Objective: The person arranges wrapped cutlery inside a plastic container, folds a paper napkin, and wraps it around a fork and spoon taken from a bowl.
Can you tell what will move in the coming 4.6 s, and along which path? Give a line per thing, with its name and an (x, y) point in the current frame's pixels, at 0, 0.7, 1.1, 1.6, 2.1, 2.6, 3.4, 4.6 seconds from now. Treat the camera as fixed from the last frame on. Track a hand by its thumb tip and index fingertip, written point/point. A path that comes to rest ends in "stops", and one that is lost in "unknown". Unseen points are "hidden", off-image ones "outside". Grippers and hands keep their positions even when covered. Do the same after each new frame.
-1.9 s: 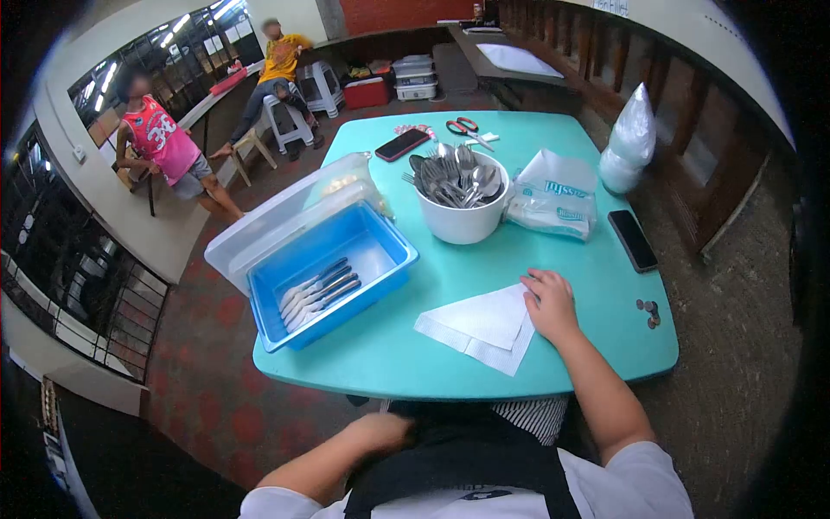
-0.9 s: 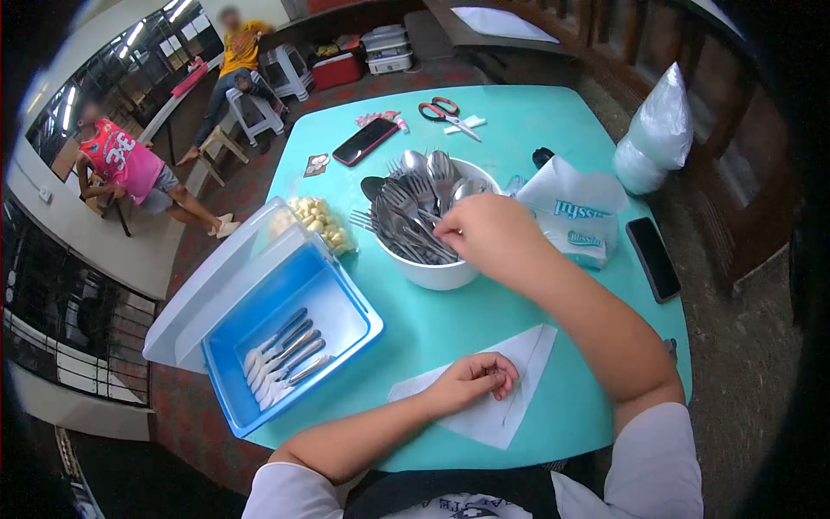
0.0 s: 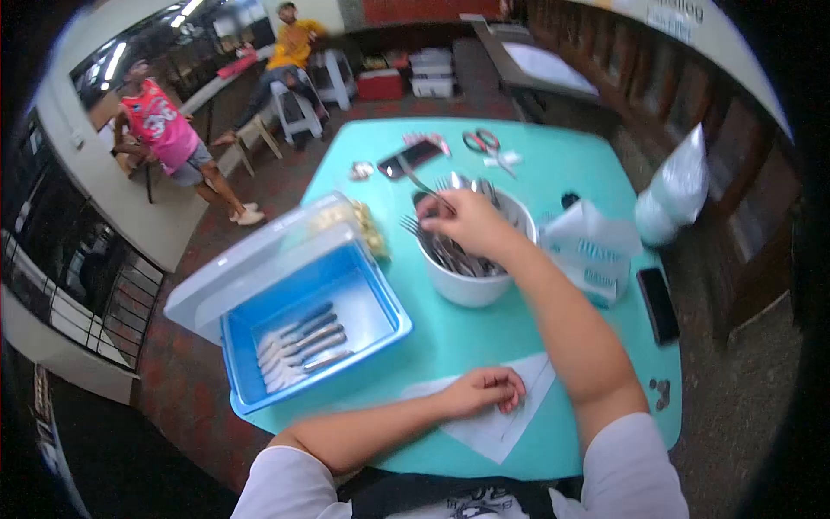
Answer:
white paper napkin: (493, 426) (493, 426) (493, 426) (493, 426) (493, 426) (493, 426) (491, 417) (492, 373)
metal fork: (428, 189) (528, 347) (556, 355) (520, 385) (526, 383) (524, 391) (539, 389) (512, 386)
metal spoon: (434, 211) (526, 423) (539, 402) (518, 385) (523, 382) (521, 391) (535, 383) (508, 382)
left hand: (511, 393)/(520, 396) (507, 365)/(517, 365) (512, 381)/(524, 366) (488, 343)/(512, 354) (496, 350)/(514, 354) (504, 354)/(519, 362) (502, 365)/(509, 344) (474, 369)/(489, 345)
right hand: (424, 228)/(424, 216) (510, 373)/(511, 360) (560, 379)/(562, 358) (534, 405)/(529, 385) (539, 404)/(537, 383) (530, 403)/(532, 404) (547, 403)/(544, 410) (524, 399)/(523, 402)

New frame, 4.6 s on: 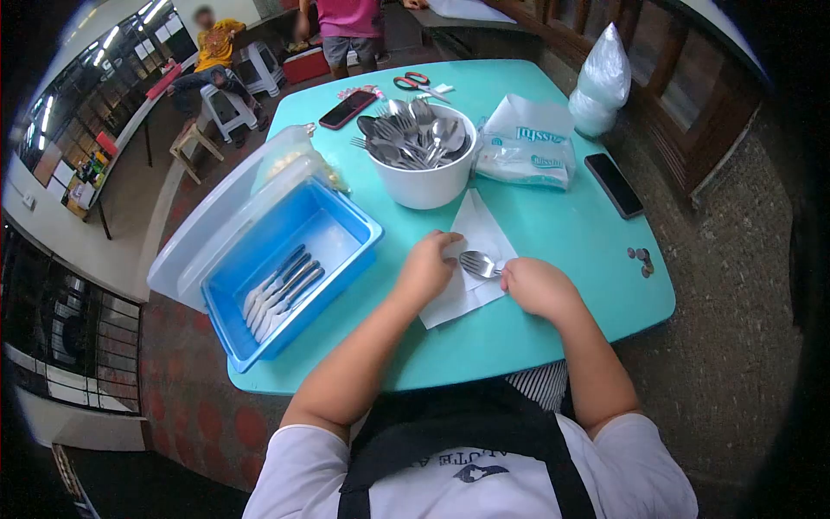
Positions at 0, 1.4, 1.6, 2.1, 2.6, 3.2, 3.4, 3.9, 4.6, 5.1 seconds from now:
white paper napkin: (469, 259) (475, 270) (473, 268) (475, 264) (462, 229) (452, 226) (470, 260) (474, 317) (482, 313) (480, 281)
metal fork: (493, 271) (496, 267) (495, 267) (495, 269) (480, 253) (459, 252) (495, 306) (512, 342) (507, 339) (498, 327)
metal spoon: (488, 269) (493, 268) (493, 268) (494, 269) (478, 252) (457, 251) (495, 306) (512, 342) (507, 339) (498, 327)
left hand: (452, 264)/(459, 238) (473, 259)/(477, 235) (469, 259)/(475, 238) (467, 267)/(452, 262) (451, 241)/(440, 236) (435, 236)/(435, 230) (463, 266)/(465, 260) (486, 297)/(485, 292) (487, 297)/(484, 295) (468, 284)/(468, 278)
right hand: (508, 280)/(509, 286) (513, 267)/(513, 274) (508, 265)/(514, 273) (510, 275)/(512, 280) (491, 263)/(495, 267) (468, 265)/(478, 269) (479, 269)/(498, 261) (480, 281)/(483, 268) (489, 291)/(500, 286) (545, 239)/(549, 237)

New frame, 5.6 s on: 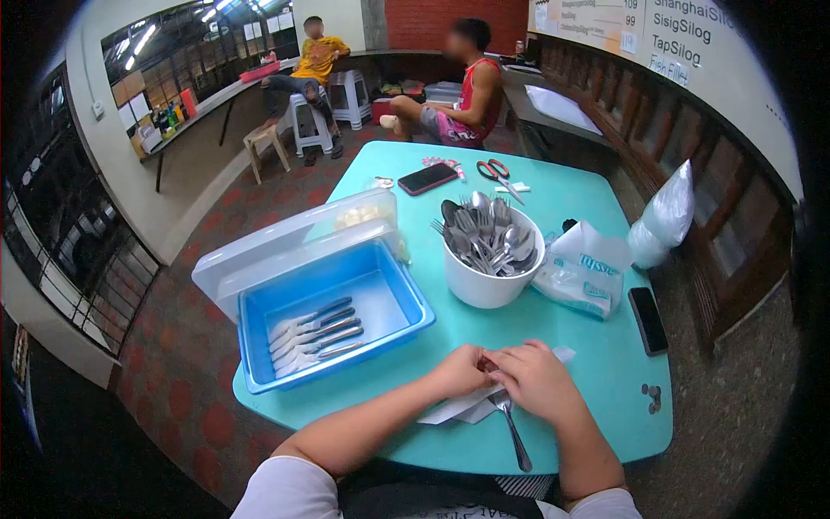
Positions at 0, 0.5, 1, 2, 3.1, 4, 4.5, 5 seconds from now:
white paper napkin: (477, 402) (484, 400) (484, 403) (496, 362) (497, 357) (507, 352) (502, 359) (503, 385)
metal fork: (512, 428) (515, 431) (518, 427) hidden (538, 396) (533, 396) (532, 393) (539, 412)
metal spoon: (512, 428) (515, 431) (518, 427) hidden (538, 398) (533, 398) (532, 396) (538, 415)
left hand: (502, 379)/(501, 376) (497, 387)/(497, 383) (500, 383)/(503, 376) (480, 345)/(489, 342) (494, 353)/(501, 317) (497, 355)/(499, 330) (495, 356)/(501, 341) (492, 356)/(503, 347)
right hand: (496, 377)/(491, 358) (506, 381)/(512, 376) (512, 380)/(515, 374) (505, 401)/(503, 395) (519, 361)/(513, 325) (512, 357)/(513, 337) (512, 357)/(511, 345) (508, 371)/(504, 357)

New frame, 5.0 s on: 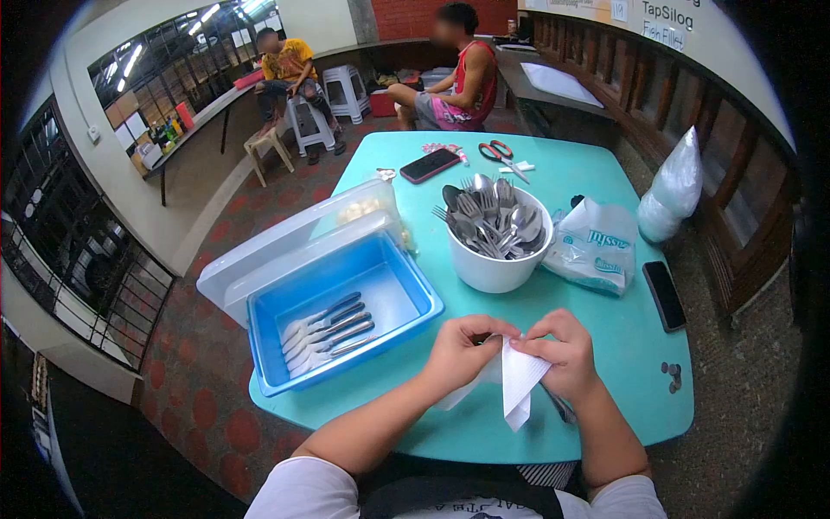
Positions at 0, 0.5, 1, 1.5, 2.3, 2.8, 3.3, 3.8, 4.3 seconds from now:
white paper napkin: (516, 372) (510, 362) (520, 376) (515, 380) (522, 404) (526, 418) (527, 409) (519, 327) (528, 313)
metal fork: (555, 400) (556, 399) (556, 398) (556, 404) (578, 409) (580, 413) (581, 397) (549, 280) (527, 245)
metal spoon: (554, 402) (555, 401) (556, 400) (556, 407) (578, 411) (580, 416) (581, 399) (549, 281) (530, 246)
left hand: (504, 343)/(515, 333) (492, 341)/(504, 337) (503, 354)/(513, 354) (510, 357)/(519, 357) (517, 362)/(521, 367) (524, 391)/(515, 398) (521, 388)/(517, 394) (493, 317)/(498, 326) (487, 313)/(499, 312)
right hand: (520, 358)/(515, 344) (526, 390)/(521, 381) (532, 354)/(533, 337) (530, 363)/(540, 362) (534, 378)/(534, 385) (525, 397)/(540, 404) (531, 386)/(545, 393) (649, 295)/(640, 308) (481, 370)/(486, 327)

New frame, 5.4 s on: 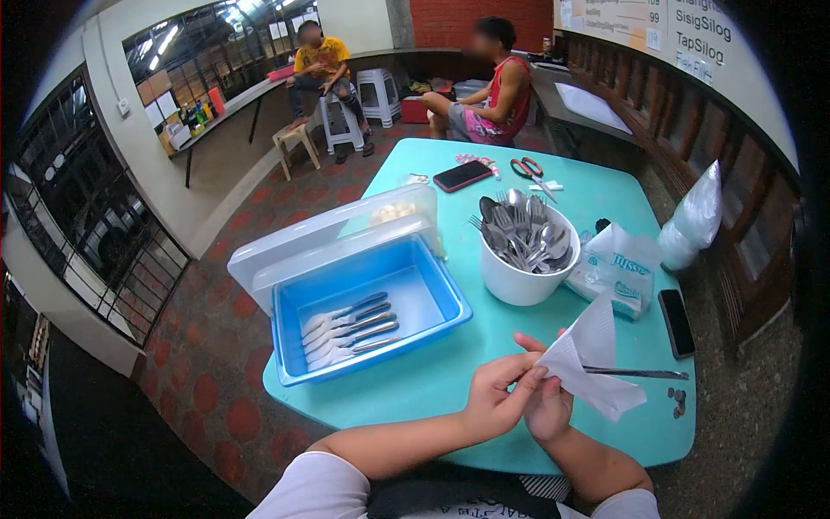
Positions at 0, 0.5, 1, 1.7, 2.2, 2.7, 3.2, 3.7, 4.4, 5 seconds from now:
white paper napkin: (586, 361) (581, 355) (549, 317) (558, 335) (555, 321) (571, 364) (553, 352) (538, 336) (537, 317) (550, 330)
metal fork: (606, 371) (601, 366) (568, 295) (583, 316) (577, 304) (604, 352) (586, 329) (565, 295) (562, 291) (580, 328)
metal spoon: (606, 372) (601, 367) (568, 296) (583, 317) (577, 306) (604, 353) (586, 329) (566, 296) (563, 292) (580, 328)
left hand: (540, 371)/(550, 359) (535, 367)/(545, 356) (511, 332)/(524, 326) (517, 345)/(528, 340) (511, 332)/(523, 321) (540, 358)/(546, 355) (526, 342)/(522, 342) (518, 325)/(520, 331) (517, 326)/(519, 333) (529, 348)/(521, 352)
right hand: (560, 379)/(532, 345) (553, 375)/(531, 337) (574, 342)/(553, 324) (540, 376)/(507, 340) (599, 319)/(569, 308) (623, 314)/(549, 328) (548, 355)/(551, 326) (618, 313)/(621, 304) (528, 358)/(522, 348) (544, 364)/(539, 360)

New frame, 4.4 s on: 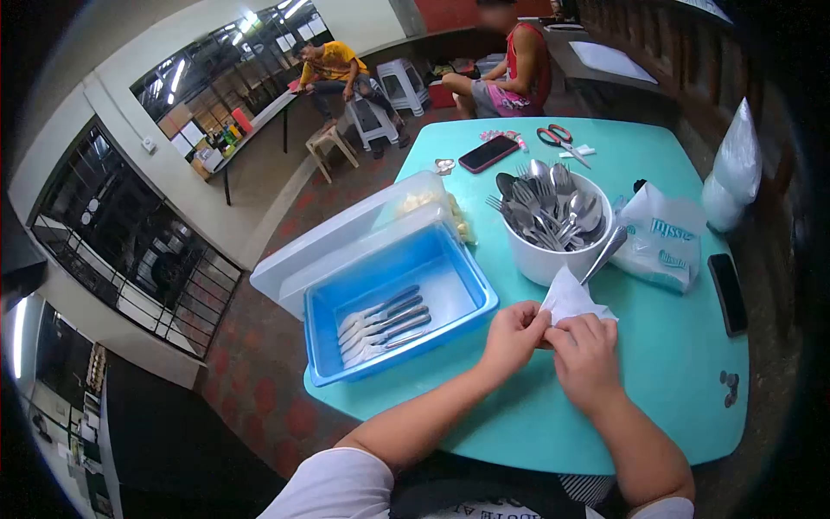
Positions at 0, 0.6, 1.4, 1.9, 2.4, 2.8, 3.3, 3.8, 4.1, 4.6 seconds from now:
white paper napkin: (568, 301) (583, 315) (572, 355) (583, 369) (586, 365) (571, 297) (594, 314) (591, 314) (568, 295) (573, 308)
metal fork: (594, 269) (616, 310) (654, 343) (636, 322) (619, 301) (604, 286) (630, 304) (629, 298) (598, 276) (626, 302)
metal spoon: (595, 270) (616, 310) (654, 343) (636, 322) (619, 302) (604, 287) (630, 306) (629, 299) (598, 278) (626, 304)
left hand: (549, 312)/(552, 319) (561, 336)/(554, 341) (555, 355)/(555, 357) (564, 361)/(563, 356) (568, 360)/(570, 355) (552, 320)/(552, 309) (571, 342)/(575, 323) (560, 332)/(562, 313) (549, 308)/(553, 302) (556, 324)/(562, 320)
right hand: (559, 348)/(551, 338) (575, 355)/(570, 350) (578, 352)/(582, 343) (573, 355)/(578, 351) (585, 343)/(590, 338) (608, 333)/(618, 336) (588, 321)/(555, 310) (622, 309)/(604, 301) (580, 356)/(580, 329) (571, 342)/(566, 335)

